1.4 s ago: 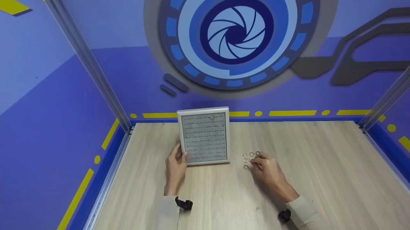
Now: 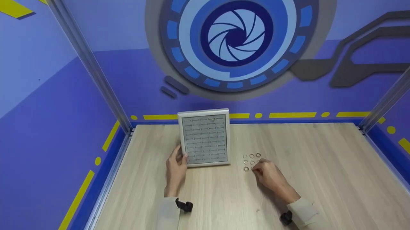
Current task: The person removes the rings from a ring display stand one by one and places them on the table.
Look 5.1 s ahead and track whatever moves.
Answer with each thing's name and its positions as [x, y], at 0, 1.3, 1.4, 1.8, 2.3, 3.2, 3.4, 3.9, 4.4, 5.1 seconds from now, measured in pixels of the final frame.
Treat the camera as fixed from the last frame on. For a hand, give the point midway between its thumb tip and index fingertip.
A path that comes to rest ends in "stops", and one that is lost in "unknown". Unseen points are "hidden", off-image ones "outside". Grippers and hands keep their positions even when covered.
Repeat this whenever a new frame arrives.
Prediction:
small metal ring: [212, 119] [212, 119] [212, 119] [212, 119] [212, 119] [212, 120] [211, 119] [211, 120] [213, 119] [223, 125]
right hand: [256, 172] [244, 151] [241, 148] [232, 137] [222, 128] [214, 122] [214, 122] [215, 123] [217, 122] [226, 127]

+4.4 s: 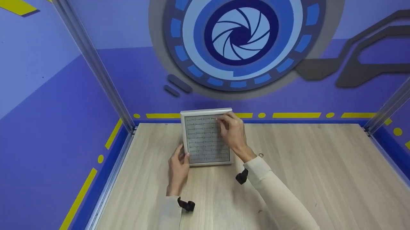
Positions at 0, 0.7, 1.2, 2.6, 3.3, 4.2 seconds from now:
small metal ring: [216, 119] [226, 124] [236, 131] [261, 162] [262, 169] [263, 170]
right hand: [220, 122] [229, 127] [241, 135] [266, 167] [266, 173] [266, 174]

